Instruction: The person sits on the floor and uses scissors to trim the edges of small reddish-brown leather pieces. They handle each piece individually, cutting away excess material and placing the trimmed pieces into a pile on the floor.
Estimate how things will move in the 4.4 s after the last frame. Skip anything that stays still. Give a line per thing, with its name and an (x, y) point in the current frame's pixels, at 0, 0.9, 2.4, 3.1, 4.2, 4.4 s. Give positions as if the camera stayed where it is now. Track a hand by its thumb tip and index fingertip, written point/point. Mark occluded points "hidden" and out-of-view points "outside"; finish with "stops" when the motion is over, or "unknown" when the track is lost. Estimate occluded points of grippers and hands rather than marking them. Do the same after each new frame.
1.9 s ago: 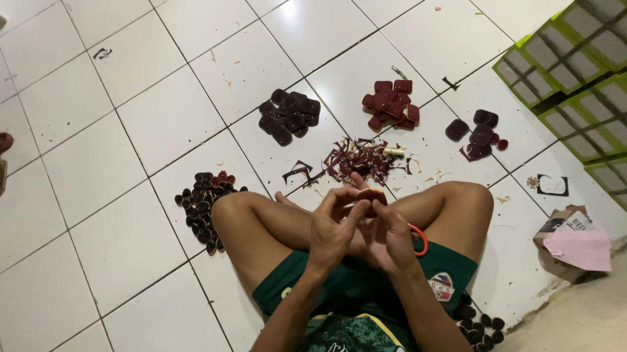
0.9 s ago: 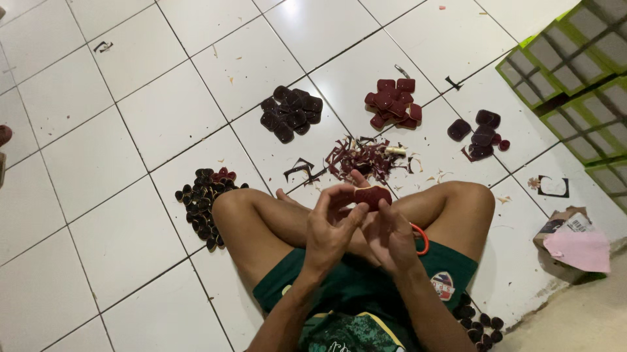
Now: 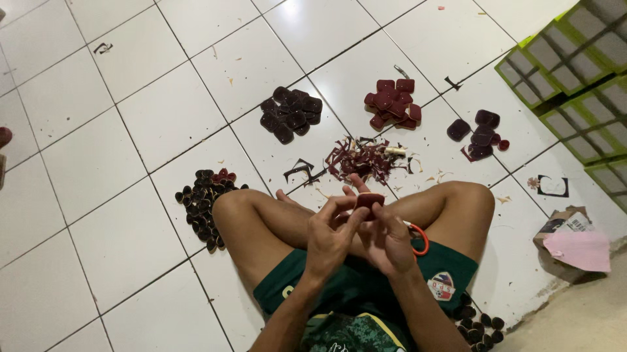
orange-handled scissors: (413, 236) (413, 236) (413, 236) (391, 218) (383, 194) (398, 202)
left hand: (363, 212)/(361, 207) (371, 207)/(373, 203) (368, 121)/(364, 111) (298, 121)/(293, 108) (355, 193)/(362, 185) (365, 205)/(370, 199)
right hand: (378, 204)/(356, 182) (383, 197)/(379, 194) (405, 194)/(400, 191) (389, 237)/(397, 214) (371, 198)/(379, 186) (379, 202)/(391, 195)

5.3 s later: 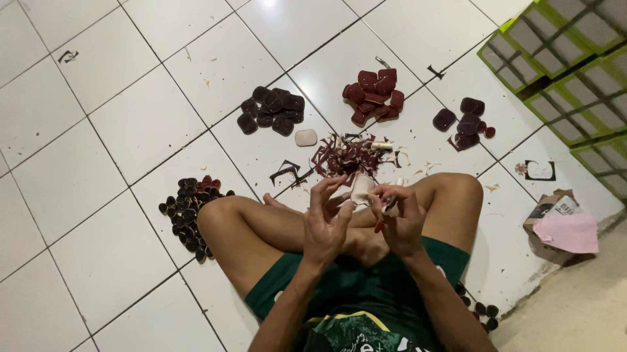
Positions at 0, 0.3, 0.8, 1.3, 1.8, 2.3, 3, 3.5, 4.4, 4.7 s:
orange-handled scissors: (387, 208) (384, 215) (381, 210) (364, 247) (363, 247) (363, 246) (381, 234) stops
dark red leather piece with pale backing: (362, 189) (359, 197) (343, 189) (328, 177) (328, 181) (330, 183) (360, 200) (363, 194) (365, 201) (374, 201)
left hand: (352, 205)/(346, 188) (353, 214)/(353, 193) (341, 201)/(336, 195) (323, 189)/(319, 184) (326, 192)/(320, 186) (329, 195)/(322, 187) (352, 205)/(343, 194) (363, 202)/(360, 197) (360, 203)/(348, 169) (367, 205)/(353, 176)
right hand: (372, 200)/(385, 194) (367, 212)/(380, 204) (369, 210)/(378, 193) (358, 244)/(349, 244) (356, 242)/(349, 245) (356, 241)/(349, 245) (389, 215)/(391, 202) (374, 201)/(370, 190) (374, 203)/(372, 193) (378, 200)/(376, 193)

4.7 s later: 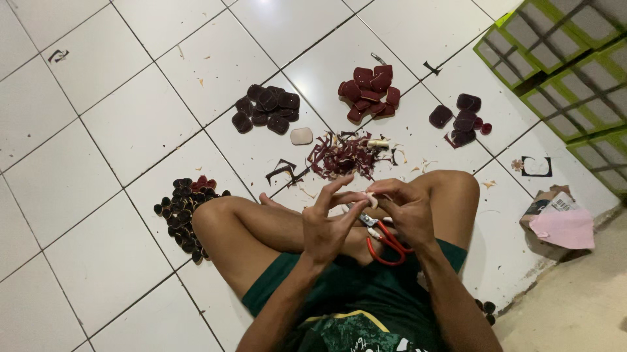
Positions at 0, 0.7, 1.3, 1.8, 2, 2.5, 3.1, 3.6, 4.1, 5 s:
dark red leather piece with pale backing: (370, 199) (369, 206) (364, 198) (363, 182) (370, 182) (360, 187) (359, 187) (360, 179) (362, 187) (354, 193)
left hand: (363, 204)/(348, 175) (362, 207)/(361, 200) (356, 203)/(357, 195) (364, 186)/(359, 180) (364, 187)/(363, 174) (355, 188)/(350, 181) (355, 189)/(350, 180) (352, 183)/(353, 169) (357, 194)/(348, 182) (352, 194)/(339, 188)
right hand: (375, 198)/(373, 192) (370, 203)/(370, 200) (366, 204)/(366, 190) (369, 185)/(371, 176) (379, 182)/(377, 176) (366, 191)/(368, 185) (364, 187)/(364, 177) (371, 182)/(367, 170) (368, 186)/(362, 178) (358, 194)/(361, 185)

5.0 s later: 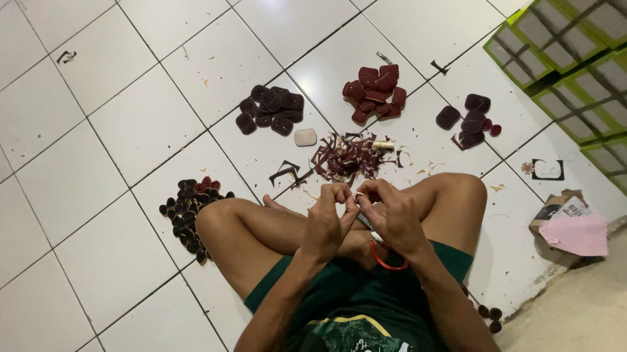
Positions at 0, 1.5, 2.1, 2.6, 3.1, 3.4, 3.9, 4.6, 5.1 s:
dark red leather piece with pale backing: (357, 198) (359, 186) (340, 195) (332, 207) (340, 224) (353, 219) (357, 222) (350, 214) (353, 219)
left hand: (356, 198)/(342, 193) (353, 187)/(351, 180) (326, 198)/(326, 188) (325, 217)/(321, 203) (331, 232)/(325, 210) (344, 230)/(341, 210) (350, 233)/(347, 209) (336, 214)/(343, 213) (344, 217)/(346, 218)
right hand: (361, 199)/(365, 189) (361, 192)/(366, 196) (340, 221)/(340, 201) (342, 205)/(327, 204) (357, 216)/(337, 210) (359, 223)/(343, 204) (366, 230)/(346, 210) (369, 209)/(345, 195) (368, 214)/(350, 207)

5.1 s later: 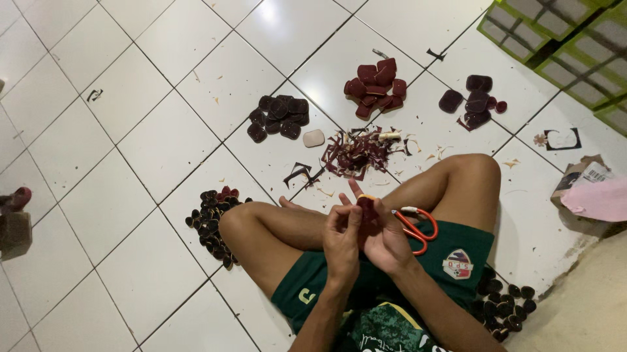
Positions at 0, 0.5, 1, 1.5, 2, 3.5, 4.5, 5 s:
dark red leather piece with pale backing: (366, 206) (362, 204) (365, 200) (359, 203) (359, 204) (366, 202) (361, 195) (382, 91)
left hand: (357, 206)/(359, 207) (349, 209)/(347, 202) (355, 206)/(355, 204) (354, 202)/(354, 198) (352, 202)/(350, 193) (359, 199)/(358, 192) (357, 202)/(352, 188) (312, 131)/(307, 121)
right hand: (380, 200)/(362, 195) (370, 201)/(350, 185) (375, 200)/(358, 189) (369, 200)/(352, 187) (374, 201)/(352, 194) (376, 192)/(372, 188) (367, 198)/(360, 191) (374, 77)/(373, 75)

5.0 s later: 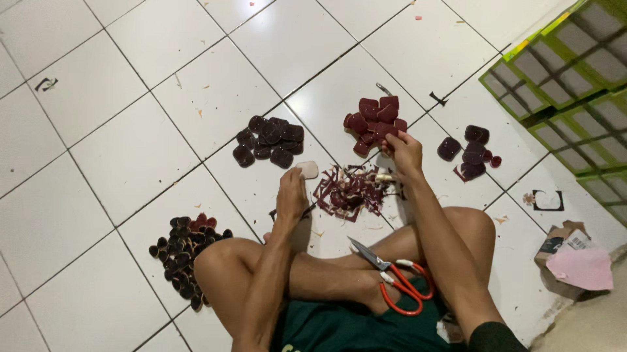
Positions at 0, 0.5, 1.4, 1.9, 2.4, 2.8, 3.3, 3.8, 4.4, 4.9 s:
orange-handled scissors: (391, 275) (391, 275) (393, 251) (386, 258) (396, 255) (395, 259) (391, 264) (376, 297) (374, 295) (391, 283)
dark red leather piece with pale backing: (386, 133) (382, 118) hidden hidden hidden hidden hidden hidden hidden hidden
dark red leather piece with pale backing: (308, 170) (311, 165) (350, 230) (366, 244) (369, 240) (369, 243) (375, 262) (340, 226) (340, 234) (330, 225)
left hand: (307, 165)/(303, 153) (312, 174)/(304, 151) (340, 220)/(341, 210) (361, 252)/(351, 233) (357, 247)/(347, 235) (361, 252)/(359, 235) (365, 261)/(364, 248) (334, 233)/(328, 225) (335, 239)/(330, 232) (325, 230)/(314, 219)
right hand: (380, 119)/(378, 115) (379, 209)/(376, 201) (368, 250)/(381, 241) (370, 246)/(384, 239) (378, 244)/(381, 239) (376, 244)/(385, 236) (377, 258)/(389, 249) (372, 290)/(358, 294) (370, 287)/(360, 298) (375, 281)/(381, 274)

